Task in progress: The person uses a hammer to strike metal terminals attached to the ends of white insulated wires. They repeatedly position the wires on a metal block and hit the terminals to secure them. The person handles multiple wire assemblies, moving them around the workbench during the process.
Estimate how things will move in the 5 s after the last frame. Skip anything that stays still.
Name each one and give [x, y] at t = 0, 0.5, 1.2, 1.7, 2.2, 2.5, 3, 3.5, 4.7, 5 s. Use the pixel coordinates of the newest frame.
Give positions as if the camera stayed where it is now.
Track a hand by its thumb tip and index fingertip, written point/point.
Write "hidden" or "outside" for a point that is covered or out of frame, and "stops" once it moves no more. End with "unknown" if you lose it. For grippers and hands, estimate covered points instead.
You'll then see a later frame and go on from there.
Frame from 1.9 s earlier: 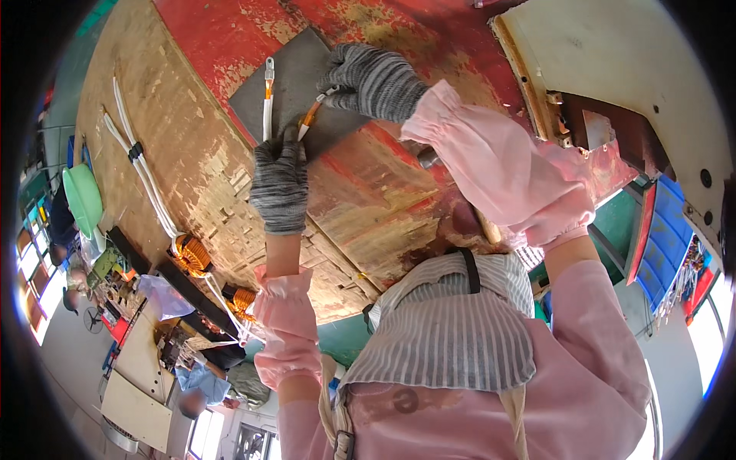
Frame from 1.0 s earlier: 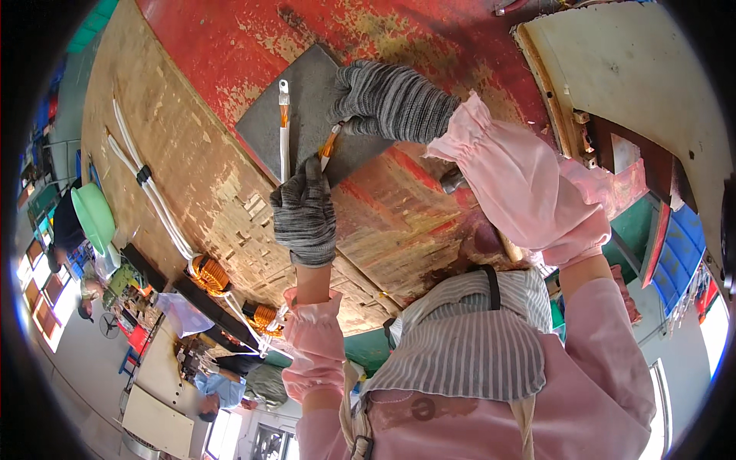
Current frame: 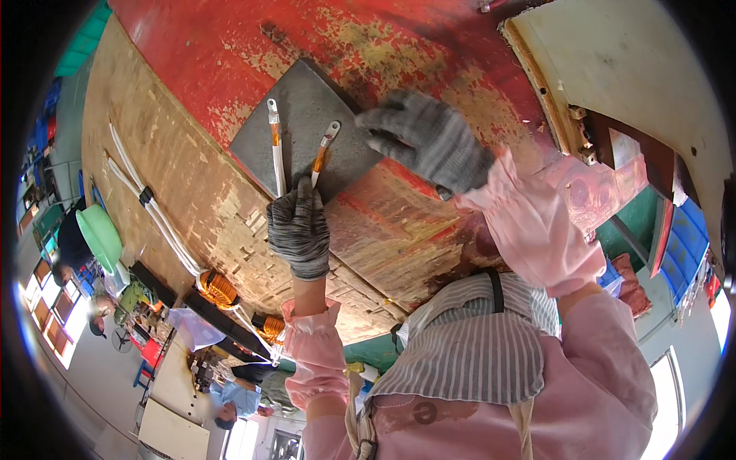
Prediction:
claw hammer with wooden handle: [445, 191] [480, 191] [382, 143] [384, 133] [374, 121] [386, 99] [451, 112] [453, 114] [444, 108] [444, 108]
copper coil with white wires and terminals: [270, 329] [277, 351] [273, 350] [270, 349] [270, 348] [265, 346] [259, 314] [257, 288] [251, 306] [252, 312]
left hand: [313, 191]/[306, 177] [312, 181]/[305, 169] [316, 174]/[310, 158] [317, 175]/[311, 160] [316, 177]/[311, 165] [318, 181]/[310, 167] [317, 194]/[310, 179] [314, 200]/[306, 183] [315, 195]/[305, 183] [317, 192]/[309, 179]
right hand: [382, 141]/[375, 123] [492, 233]/[504, 211] [423, 193]/[432, 158] [414, 162]/[431, 141] [410, 165]/[429, 145] [417, 138]/[428, 135] [465, 142]/[455, 162] [464, 143]/[454, 167] [324, 130]/[335, 122] [325, 128]/[334, 119]

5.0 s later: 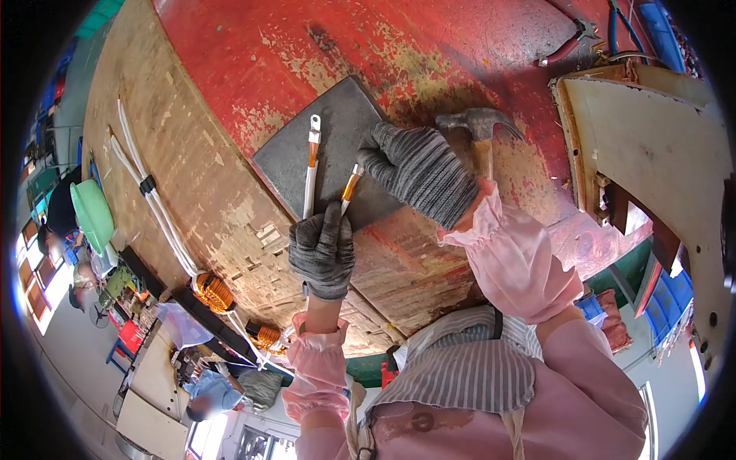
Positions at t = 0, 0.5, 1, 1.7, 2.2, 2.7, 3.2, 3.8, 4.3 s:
claw hammer with wooden handle: [483, 155] [483, 155] [487, 153] [414, 168] [430, 152] [510, 168] [516, 202] [516, 200] [491, 180]
copper coil with white wires and terminals: [266, 337] [269, 345] [265, 360] [264, 364] [264, 369] [264, 370] [267, 384] [267, 380] [269, 365]
left hand: [340, 218]/[336, 205] [340, 210]/[338, 199] [340, 204]/[338, 188] [347, 181]/[342, 166] [348, 188]/[342, 174] [352, 188]/[342, 174] [380, 177]/[365, 160] [388, 208]/[376, 186] [373, 239]/[389, 242]
right hand: [363, 156]/[372, 147] [375, 152]/[391, 131] [477, 203]/[491, 188] [454, 209]/[467, 175] [462, 205]/[482, 173] [520, 215]/[513, 220] [523, 238]/[518, 251] [523, 239]/[517, 246] [500, 231]/[496, 217]

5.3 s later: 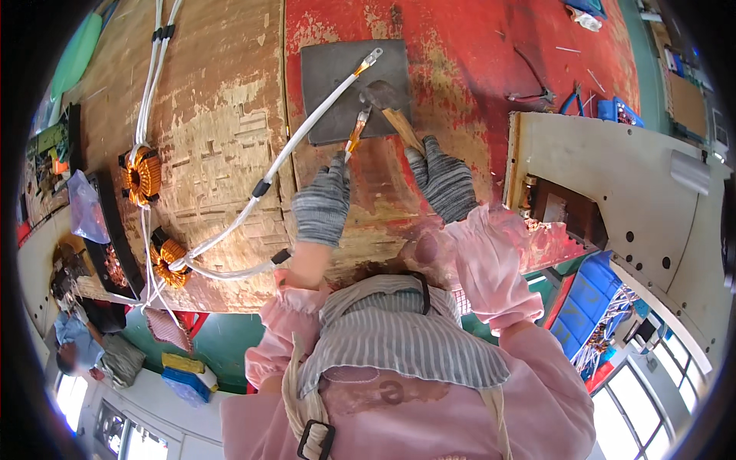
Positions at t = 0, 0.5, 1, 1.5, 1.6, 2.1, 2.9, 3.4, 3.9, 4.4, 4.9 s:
claw hammer with wooden handle: [396, 120] [440, 133] [428, 125] [460, 127] [454, 129] [409, 117] [372, 107] [398, 105] [458, 151] stops
left hand: [340, 173]/[336, 159] [338, 155]/[333, 143] [339, 149]/[329, 145] [334, 101]/[323, 83] [333, 104]/[323, 90] [326, 130]/[334, 140] [320, 165]/[321, 135] [323, 156]/[325, 130] [400, 166]/[402, 163] [415, 198]/[412, 187] [379, 192]/[370, 175]
right hand: [411, 153]/[427, 145] [435, 166]/[450, 154] [436, 166]/[449, 153] [457, 164]/[448, 169] [453, 165]/[444, 169] [420, 159]/[432, 148] [393, 143]/[409, 137] [410, 142]/[425, 132] [454, 174]/[459, 179] [442, 177]/[442, 182] [420, 156]/[428, 162]

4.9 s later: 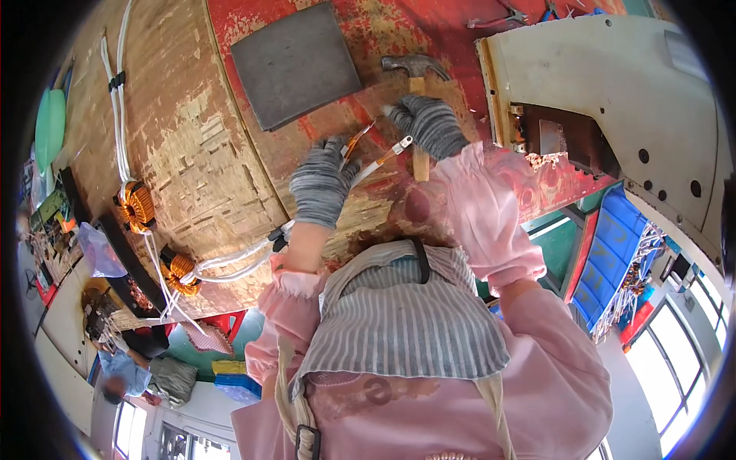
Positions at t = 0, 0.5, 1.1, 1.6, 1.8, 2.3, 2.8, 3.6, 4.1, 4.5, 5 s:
copper coil with white wires and terminals: [137, 207] [137, 207] [137, 207] [136, 187] [141, 171] [161, 179] [173, 208] [161, 177] [164, 195] [153, 201] [151, 212]
left hand: [354, 157]/[342, 142] [368, 161]/[363, 146] [258, 122]/[231, 103] [145, 114]/[147, 122] [194, 104]/[191, 109] [242, 168]/[233, 150] [451, 166]/[455, 153] [417, 90]/[415, 62] [460, 102]/[454, 83] [192, 173]/[191, 149] [230, 277]/[226, 272]
right hand: [388, 110]/[401, 114] [378, 143]/[388, 145] [423, 89]/[421, 91] [409, 122]/[415, 124] [406, 98]/[403, 100] [484, 104]/[469, 101] [498, 154]/[479, 156] [456, 23]/[443, 31] [516, 85]/[502, 90] [406, 131]/[416, 92] [328, 127]/[326, 117]

